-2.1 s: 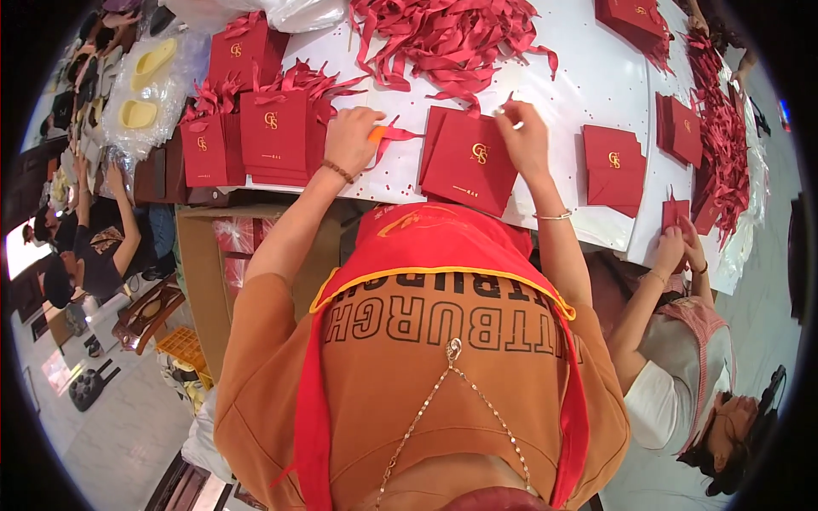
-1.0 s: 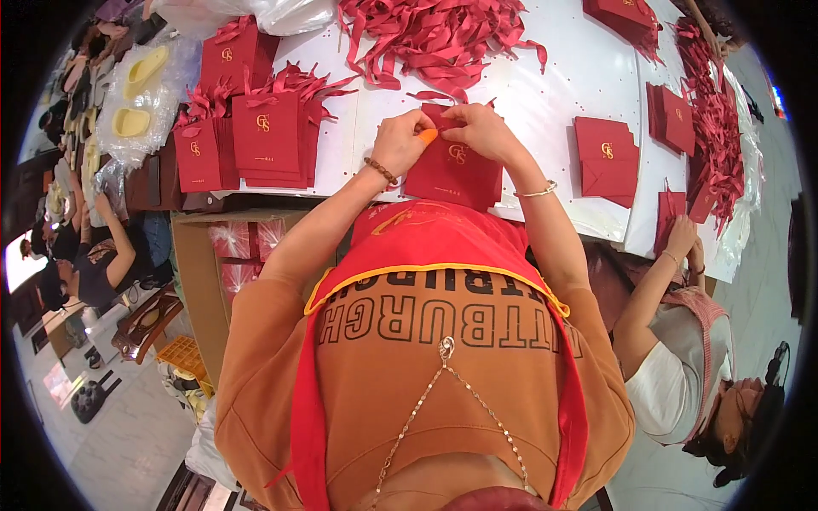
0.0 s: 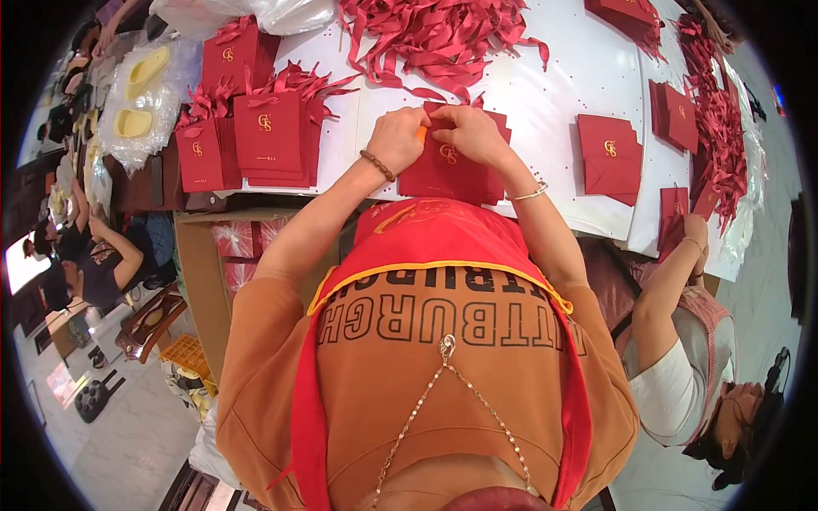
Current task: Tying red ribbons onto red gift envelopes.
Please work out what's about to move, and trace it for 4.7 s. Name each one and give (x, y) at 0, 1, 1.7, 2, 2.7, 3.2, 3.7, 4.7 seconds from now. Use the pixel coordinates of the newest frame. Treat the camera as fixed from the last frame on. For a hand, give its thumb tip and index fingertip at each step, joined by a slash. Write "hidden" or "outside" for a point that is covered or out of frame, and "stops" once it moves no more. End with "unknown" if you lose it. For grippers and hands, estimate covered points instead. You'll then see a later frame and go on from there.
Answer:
red satin ribbon: (427, 123) (378, 156) (380, 149) (368, 130) (421, 102) (438, 121) (424, 113) (407, 121)
left hand: (423, 127)/(426, 123) (418, 139)/(418, 142) (361, 171)/(369, 140) (322, 159)/(332, 117) (409, 125)/(398, 126) (445, 128)/(442, 125) (440, 138)/(439, 134) (438, 135)/(431, 137)
right hand: (436, 134)/(433, 118) (426, 152)/(430, 140) (432, 138)/(432, 124) (430, 136)/(430, 124) (431, 139)/(433, 123) (462, 137)/(464, 124) (461, 140)/(462, 123) (456, 140)/(457, 128)

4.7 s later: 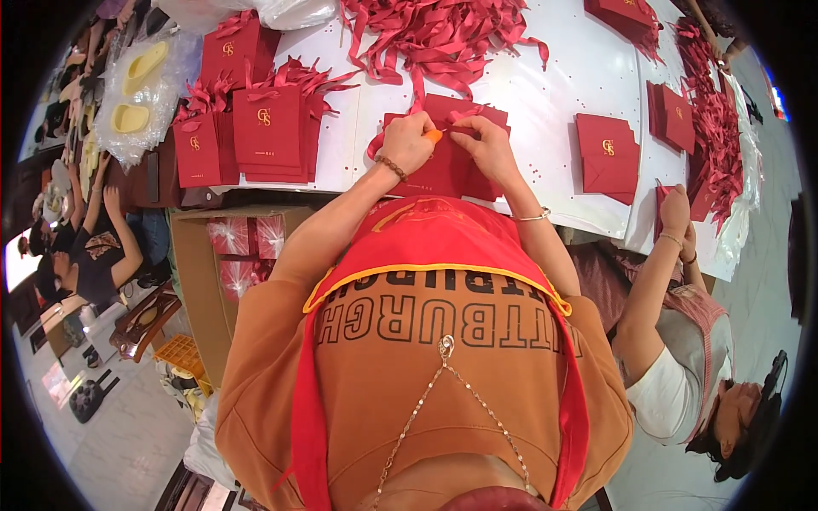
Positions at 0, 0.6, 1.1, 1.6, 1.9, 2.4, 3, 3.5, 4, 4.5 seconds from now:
red satin ribbon: (406, 118) (405, 117) (405, 114) (406, 117) (405, 117) (403, 118) (403, 116) (401, 116) (384, 137) (385, 138)

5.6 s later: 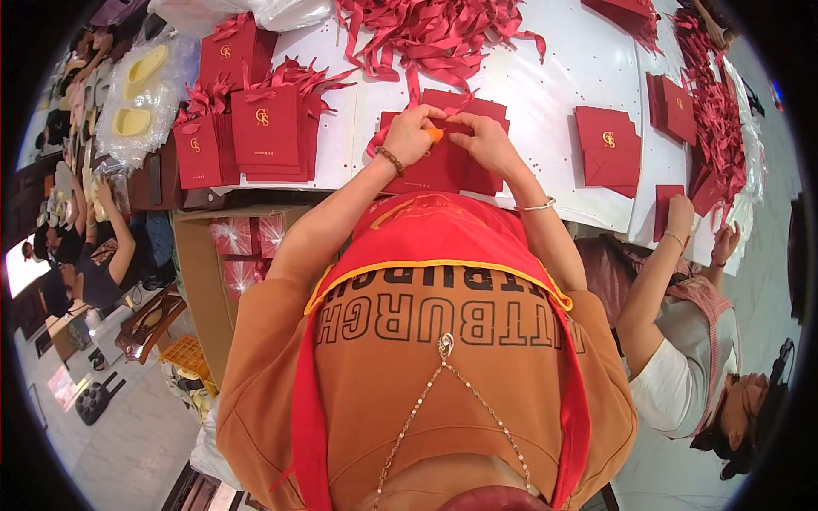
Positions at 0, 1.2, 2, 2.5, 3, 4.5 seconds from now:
red satin ribbon: (383, 135) (385, 137) (383, 137) (386, 138) (383, 136) (423, 135)
left hand: (436, 133)/(441, 118) (442, 131)/(445, 121) (442, 133)/(445, 124) (445, 136)/(449, 125) (443, 128)/(440, 116) (436, 112)/(426, 113)

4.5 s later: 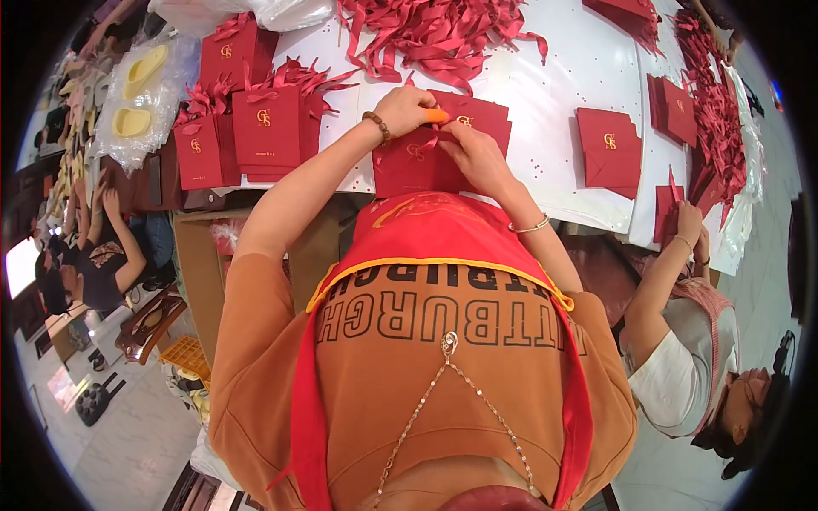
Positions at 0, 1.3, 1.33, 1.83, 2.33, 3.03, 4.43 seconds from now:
red gift bag with gold logo: (417, 157) (345, 123) (320, 121) (264, 119) (265, 112) stops
red satin ribbon: (428, 138) (353, 74) (325, 74) (261, 85) stops
red gift bag with gold logo: (465, 133) (465, 133) (465, 133) (465, 133) (465, 133) (465, 133) (451, 151)
red satin ribbon: hidden hidden hidden hidden hidden (315, 41) (380, 136)
left hand: (439, 113)/(428, 114) (327, 98)/(303, 76) (305, 95)/(281, 76) (244, 100)/(242, 89) (452, 73)/(461, 57) (309, 11)/outside (394, 128)/(407, 115)
right hand: (444, 145)/(444, 128) (421, 110)/(422, 99) (419, 110)/(417, 101) (461, 118)/(459, 111) (457, 158)/(446, 139) (631, 355)/(657, 361) (436, 138)/(443, 115)

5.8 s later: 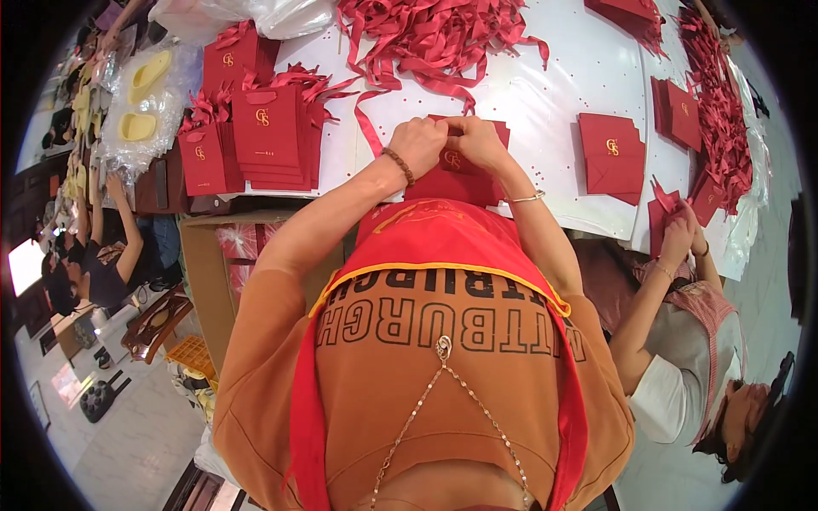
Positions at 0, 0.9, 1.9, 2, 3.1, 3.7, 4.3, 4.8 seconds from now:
red satin ribbon: (368, 128) (370, 125) (390, 145) (389, 145) (411, 151) (422, 136) (399, 155) (399, 155)
left hand: (432, 139)/(434, 132) (432, 132)/(431, 117) (392, 88)/(390, 85) (389, 93)/(387, 88) (428, 119)/(424, 119) (455, 139)/(458, 136) (458, 141)/(461, 132) (459, 135)/(467, 127)
right hand: (441, 140)/(439, 124) (440, 142)/(437, 127) (445, 145)/(448, 135) (445, 144)/(447, 133) (462, 144)/(466, 126) (470, 145)/(471, 129) stops

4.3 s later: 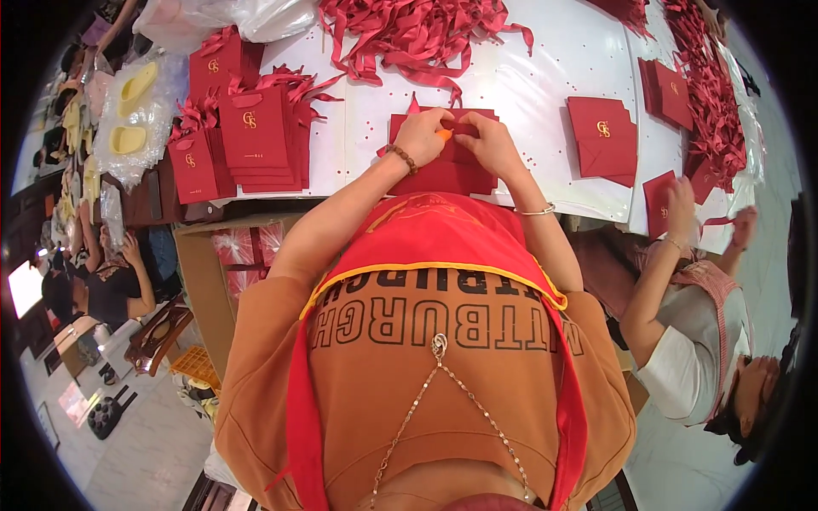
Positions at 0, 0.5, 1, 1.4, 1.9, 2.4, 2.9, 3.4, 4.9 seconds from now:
red gift bag with gold logo: (431, 153) (431, 152) (430, 154) (429, 155) (429, 155) (426, 157) (426, 157) (424, 157) (463, 136)
red satin ribbon: (387, 148) (387, 148) (386, 146) (387, 146) (388, 146) (394, 164) (423, 147) (420, 149) (482, 76)
left hand: (446, 131)/(448, 121) (447, 125)/(454, 116) (445, 129)/(447, 114) (445, 127)/(447, 112) (448, 131)/(444, 122) (443, 127)/(443, 130) (435, 85)/(432, 94) (460, 102)/(451, 109) (421, 53)/(419, 49)
right hand: (458, 137)/(460, 123) (461, 137)/(460, 123) (462, 137)/(457, 123) (460, 135)/(456, 119) (461, 137)/(461, 124) (457, 140)/(460, 130) (458, 141)/(462, 130) (457, 141)/(462, 129) (498, 137)/(495, 119)

